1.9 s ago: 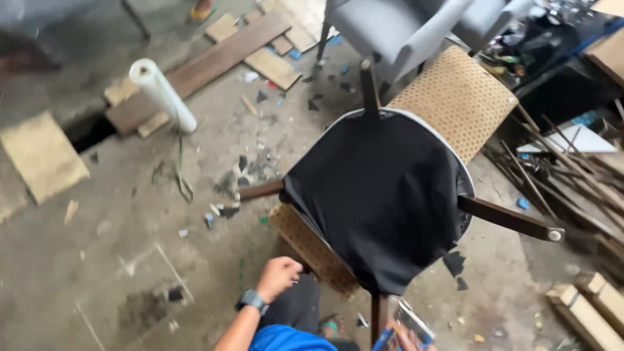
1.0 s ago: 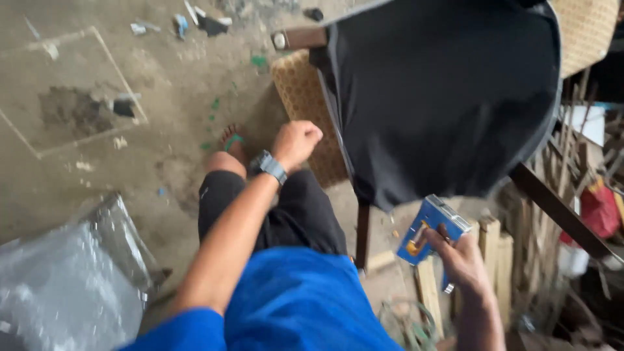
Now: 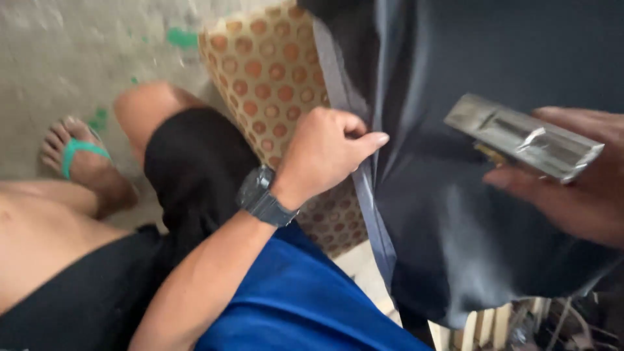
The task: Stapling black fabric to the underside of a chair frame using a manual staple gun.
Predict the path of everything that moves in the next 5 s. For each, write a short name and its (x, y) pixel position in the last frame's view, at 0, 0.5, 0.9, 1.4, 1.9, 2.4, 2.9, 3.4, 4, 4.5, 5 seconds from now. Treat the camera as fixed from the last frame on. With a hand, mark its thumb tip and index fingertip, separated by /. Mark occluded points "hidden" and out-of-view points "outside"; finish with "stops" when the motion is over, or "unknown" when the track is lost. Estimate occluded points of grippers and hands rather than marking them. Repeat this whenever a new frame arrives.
blue and chrome staple gun: (522, 139) (539, 157) (469, 179) (445, 177) (450, 183) (423, 170) (408, 169) (415, 169) (419, 182) stops
black fabric sheet: (497, 88) (511, 84) (516, 84) (521, 76) (519, 84) (537, 65) (553, 65) (565, 59) (562, 65) (566, 68) (564, 71)
left hand: (383, 133)/(336, 147) (382, 138)/(335, 156) (378, 129)/(335, 149) (390, 145)/(353, 158) (380, 141)/(346, 165) (375, 140)/(350, 143) (375, 141)/(354, 141) (374, 141)/(352, 143) (375, 138)/(352, 140) (375, 135)/(357, 137) (375, 135)/(357, 137)
right hand: (488, 176)/(519, 148) (502, 187)/(529, 165) (485, 202)/(487, 174) (464, 200)/(479, 180) (461, 200)/(478, 186) (442, 186)/(452, 171) (428, 178)/(447, 167) (433, 158)/(457, 164) (438, 184)/(450, 169) (442, 194)/(453, 181) (439, 186)/(455, 180)

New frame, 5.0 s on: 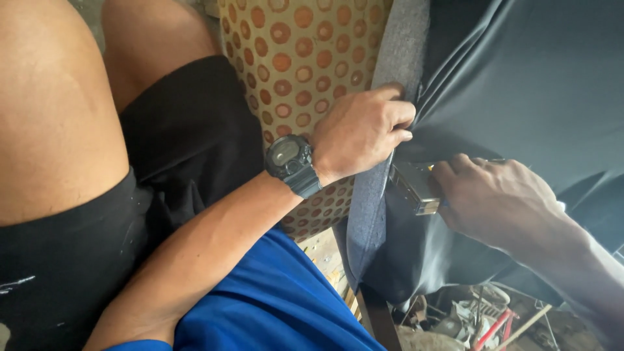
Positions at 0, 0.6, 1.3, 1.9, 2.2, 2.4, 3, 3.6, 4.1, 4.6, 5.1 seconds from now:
black fabric sheet: (527, 122) (529, 128) (535, 117) (534, 115) (549, 114) (546, 120) (532, 121) (526, 121) (519, 123) (514, 125) (514, 128)
left hand: (411, 134)/(394, 132) (412, 134)/(386, 132) (412, 134)/(392, 135) (413, 135)/(393, 136) (414, 135)/(394, 134) (430, 130)/(394, 126) (461, 89)/(407, 95) outside (431, 24)/(389, 32) (438, 109)/(394, 106) (439, 108)/(397, 111)
right hand: (445, 192)/(454, 190) (451, 199)/(453, 195) (452, 197)/(453, 186) (449, 183)/(454, 184) (458, 190)/(456, 185) (456, 204)/(451, 193) (447, 198)/(453, 199) (445, 199)/(445, 199) (446, 198)/(447, 198) (441, 197)/(445, 195) (439, 199)/(443, 196)

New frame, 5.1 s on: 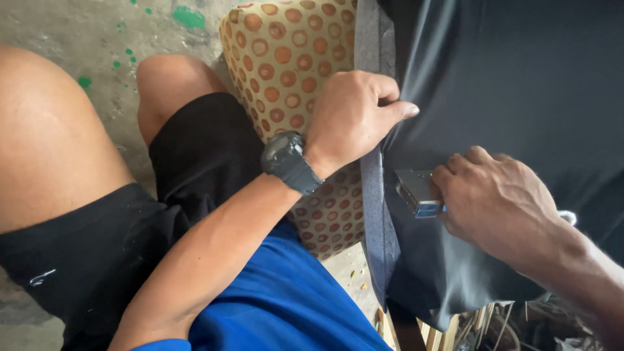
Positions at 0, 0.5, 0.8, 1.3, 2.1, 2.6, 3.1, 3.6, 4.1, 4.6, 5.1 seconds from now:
blue and chrome staple gun: (420, 192) (423, 192) (423, 192) (425, 193) (430, 193) (452, 156) (464, 161) (456, 152) (444, 130) (437, 125) (436, 122)
black fabric sheet: (512, 115) (515, 110) (512, 114) (512, 114) (514, 108) (526, 79) (526, 89) (519, 79) (523, 61) (526, 45) (536, 30)
left hand: (418, 108)/(370, 117) (416, 110)/(372, 110) (420, 104)/(369, 110) (412, 105)/(371, 110) (404, 99)/(370, 99) (419, 106)/(370, 97) (424, 95)/(381, 104) (409, 98)/(375, 91) (405, 90)/(369, 84) (407, 92)/(374, 94) (409, 90)/(377, 92)
right hand: (446, 200)/(451, 197) (453, 200)/(453, 197) (451, 200)/(454, 198) (456, 205)/(457, 199) (458, 210)/(460, 199) (475, 162)/(489, 162) (491, 167)/(496, 164) (479, 153)/(494, 158) (479, 141)/(477, 135) (474, 122)/(484, 128) (465, 124)/(471, 114)

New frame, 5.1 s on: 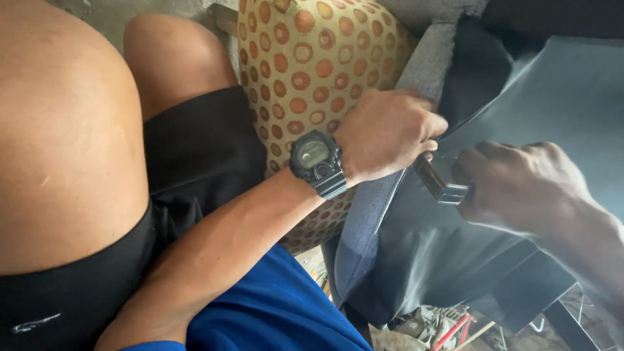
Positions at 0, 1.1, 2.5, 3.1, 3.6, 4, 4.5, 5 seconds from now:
blue and chrome staple gun: (445, 178) (435, 191) (429, 203) (432, 199) (430, 211) (428, 203) (431, 200) (431, 207)
black fabric sheet: (541, 127) (541, 156) (537, 168) (546, 166) (542, 177) (541, 170) (539, 164) (538, 172)
right hand: (473, 192)/(475, 180) (468, 205)/(466, 204) (462, 214)/(464, 217) (454, 212)/(457, 204) (458, 220)/(461, 223) (459, 216)/(461, 215) (456, 213)/(461, 206) (461, 214)/(461, 218)

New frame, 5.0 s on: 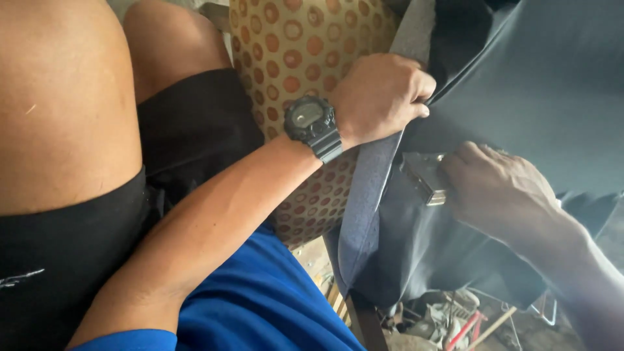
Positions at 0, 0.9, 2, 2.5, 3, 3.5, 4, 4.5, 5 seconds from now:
blue and chrome staple gun: (425, 177) (431, 179) (404, 185) (398, 187) (395, 186) (394, 187) (438, 175) (458, 110) (450, 104)
black fabric sheet: (527, 125) (537, 128) (541, 155) (533, 152) (531, 146) (528, 146) (544, 140) (529, 185) (524, 176)
left hand: (428, 111)/(401, 103) (429, 111)/(400, 104) (443, 83)/(405, 66) (456, 87)/(422, 87) (448, 83)/(400, 67) (451, 83)/(419, 81) (436, 75)/(411, 63) stops
right hand: (455, 180)/(455, 186) (460, 186)/(457, 178) (432, 196)/(432, 194) (425, 193)/(428, 194) (425, 191)/(426, 193) (423, 195)/(423, 192) (459, 187)/(453, 177) (485, 126)/(488, 124) (486, 111)/(487, 113)

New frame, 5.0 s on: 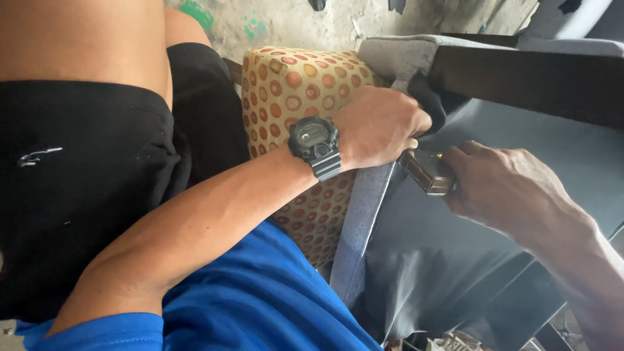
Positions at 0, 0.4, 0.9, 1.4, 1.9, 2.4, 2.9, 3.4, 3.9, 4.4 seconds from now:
blue and chrome staple gun: (428, 172) (427, 171) (427, 184) (418, 183) (421, 185) (420, 184) (423, 186) (410, 205) stops
black fabric sheet: (487, 244) (486, 242) (489, 256) (480, 250) (486, 259) (482, 252) (481, 246) (528, 221) (523, 222) (519, 222)
left hand: (417, 144)/(397, 139) (418, 144)/(397, 138) (420, 143)/(395, 135) (420, 145)/(397, 137) (419, 144)/(397, 135) (418, 147)/(399, 137) (419, 141)/(400, 138) (435, 149)/(402, 131) (440, 119)/(406, 119) (437, 125)/(403, 112)
right hand: (457, 183)/(460, 182) (450, 184)/(454, 175) (456, 195)/(457, 197) (448, 190)/(451, 193) (449, 197)/(448, 195) (450, 194)/(452, 194) (452, 196)/(447, 189) (406, 228)/(427, 216) (426, 217)/(433, 221) (430, 216)/(435, 223)

